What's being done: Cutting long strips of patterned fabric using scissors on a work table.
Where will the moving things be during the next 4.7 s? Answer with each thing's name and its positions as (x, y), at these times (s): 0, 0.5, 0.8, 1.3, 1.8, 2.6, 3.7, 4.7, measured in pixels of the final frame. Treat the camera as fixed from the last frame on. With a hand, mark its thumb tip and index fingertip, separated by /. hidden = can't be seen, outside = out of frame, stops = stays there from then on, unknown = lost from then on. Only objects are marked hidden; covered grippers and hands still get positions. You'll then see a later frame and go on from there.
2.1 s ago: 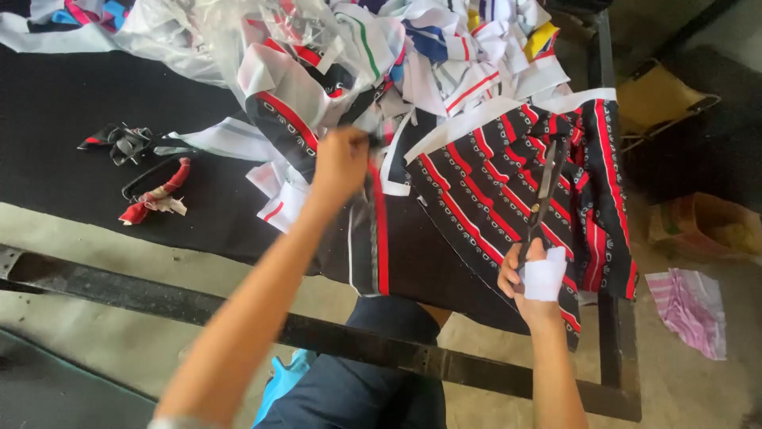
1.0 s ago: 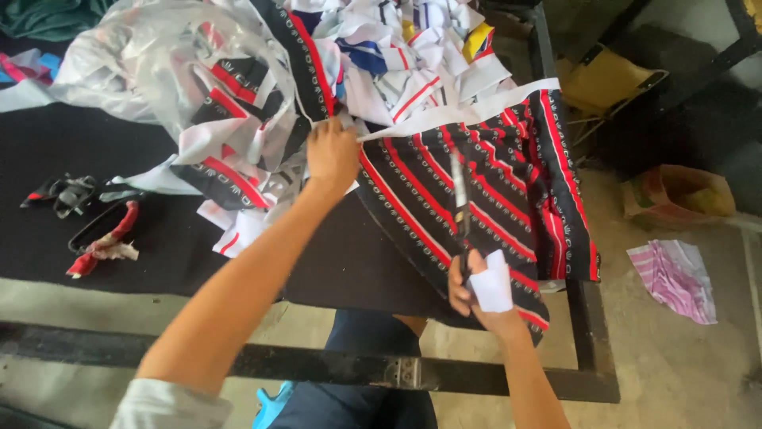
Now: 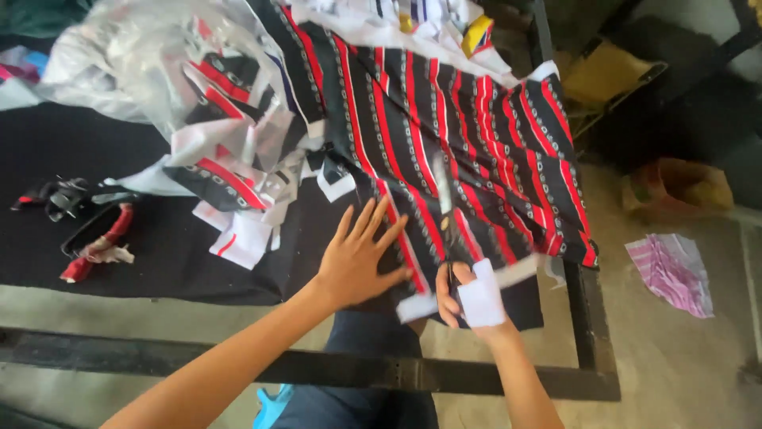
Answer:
large black-handled scissors: (448, 224) (466, 195) (455, 211) (500, 181) (494, 176) (490, 181) (484, 179) (518, 191)
black and red striped fabric: (452, 167) (444, 184) (447, 188) (448, 186) (459, 187) (455, 194) (457, 181) (461, 179)
left hand: (412, 277)/(405, 219) (359, 269)/(354, 241) (393, 156)/(385, 127) (469, 115)/(461, 49) (491, 84)/(481, 41) (401, 65)/(394, 67) outside (435, 74)/(426, 41)
right hand: (462, 267)/(456, 297) (465, 227)/(452, 251) (470, 247)/(455, 271) (484, 214)/(466, 230) (469, 216)/(459, 231) (465, 221)/(458, 242) (463, 225)/(464, 245) (496, 219)/(483, 241)

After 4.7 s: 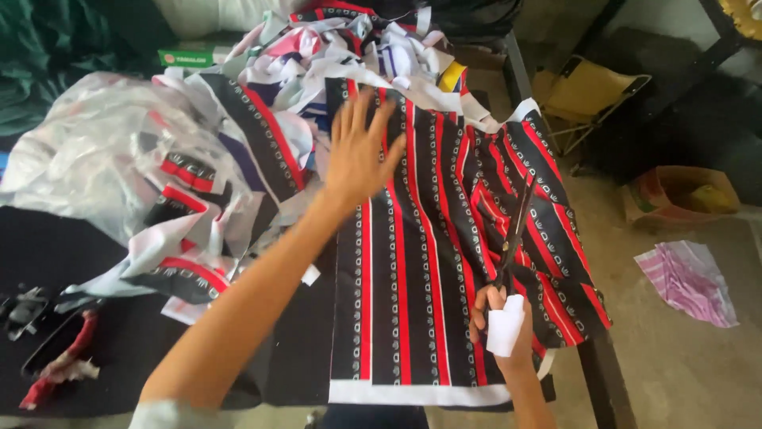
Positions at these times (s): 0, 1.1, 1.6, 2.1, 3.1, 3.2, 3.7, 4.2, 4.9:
large black-handled scissors: (510, 253) hidden hidden hidden outside outside outside outside outside
black and red striped fabric: (446, 244) (454, 252) (450, 243) (450, 249) (452, 265) (451, 270) (440, 281) stops
left hand: (404, 141)/(392, 106) (358, 401)/outside (343, 404)/(346, 415) (348, 399)/(337, 372) (346, 410)/(320, 405) (348, 411)/outside (338, 402)/outside (349, 415)/(346, 414) (349, 417)/(345, 413)

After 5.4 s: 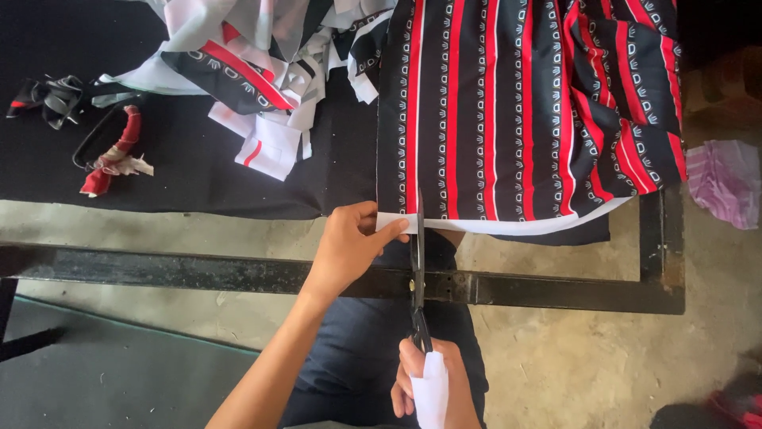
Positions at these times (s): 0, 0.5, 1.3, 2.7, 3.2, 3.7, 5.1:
large black-handled scissors: (418, 285) (418, 280) (418, 279) (420, 276) (421, 267) (422, 262) (422, 257)
left hand: (406, 221)/(396, 232) (405, 224)/(395, 234) (405, 224)/(397, 230) (402, 226)/(382, 242) (402, 227)/(368, 246) (402, 229)/(379, 246) (404, 235)/(377, 249)
right hand: (408, 345)/(417, 378) (401, 337)/(413, 369) (410, 343)/(419, 369) (416, 342)/(421, 364) (416, 331)/(422, 356) (426, 323)/(424, 348) (421, 324)/(424, 339)

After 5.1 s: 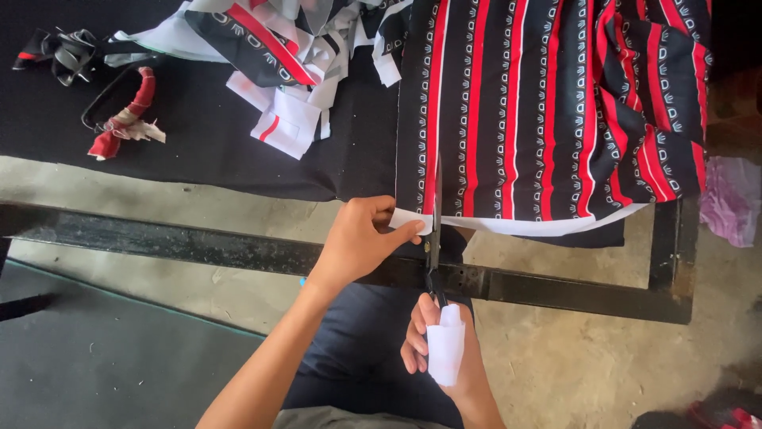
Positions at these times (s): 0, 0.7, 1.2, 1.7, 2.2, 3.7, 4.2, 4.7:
large black-handled scissors: (433, 248) (431, 246) (433, 243) (433, 245) (432, 242) (432, 235) (432, 233) (433, 228)
left hand: (421, 224)/(393, 236) (421, 226)/(397, 236) (421, 227)/(385, 239) (410, 191)/(391, 182) (413, 175)/(399, 177) (420, 193)/(420, 183) stops
right hand: (428, 315)/(431, 330) (422, 308)/(427, 329) (425, 302)/(432, 325) (428, 302)/(426, 332) (427, 304)/(427, 327) (447, 293)/(431, 315) (441, 291)/(434, 315) (442, 284)/(433, 307)

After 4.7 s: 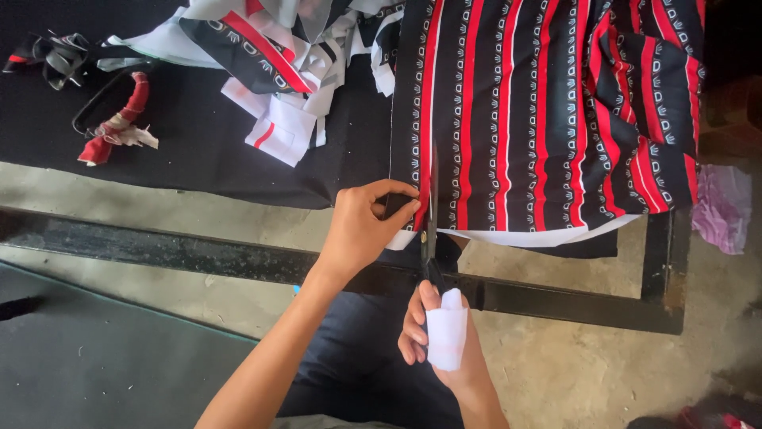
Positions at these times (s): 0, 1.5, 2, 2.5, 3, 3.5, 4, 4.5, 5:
large black-handled scissors: (429, 237) (427, 227) (426, 225) (426, 222) stops
left hand: (415, 204)/(417, 195) (415, 207)/(415, 193) (414, 208)/(415, 204) (403, 189)/(388, 169) (418, 159)/(381, 149) (415, 156)/(395, 147) (419, 168)/(401, 147) stops
right hand: (436, 294)/(428, 317) (418, 285)/(426, 317) (415, 277)/(425, 310) (425, 269)/(418, 308) (421, 268)/(415, 309) (419, 271)/(412, 309) (421, 267)/(417, 301) (418, 267)/(412, 305) (414, 265)/(420, 306)

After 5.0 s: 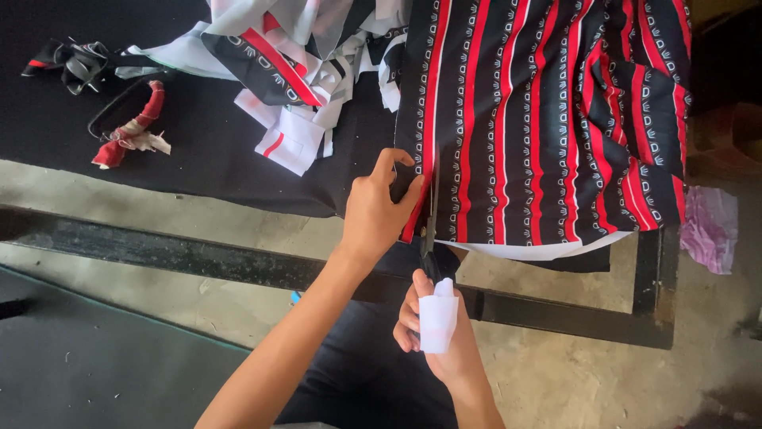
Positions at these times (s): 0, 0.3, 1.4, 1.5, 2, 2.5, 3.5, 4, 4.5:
large black-handled scissors: (429, 229) (428, 227) (432, 220) (432, 219) (432, 213) (432, 208) (435, 205) (435, 200) (434, 198)
right hand: (419, 274)/(424, 314) (421, 276)/(420, 307) (419, 267)/(424, 304) (420, 261)/(427, 299) (423, 252)/(429, 293) (419, 250)/(430, 287) (433, 244)/(430, 285) (430, 239)/(429, 278) (426, 235)/(431, 268)

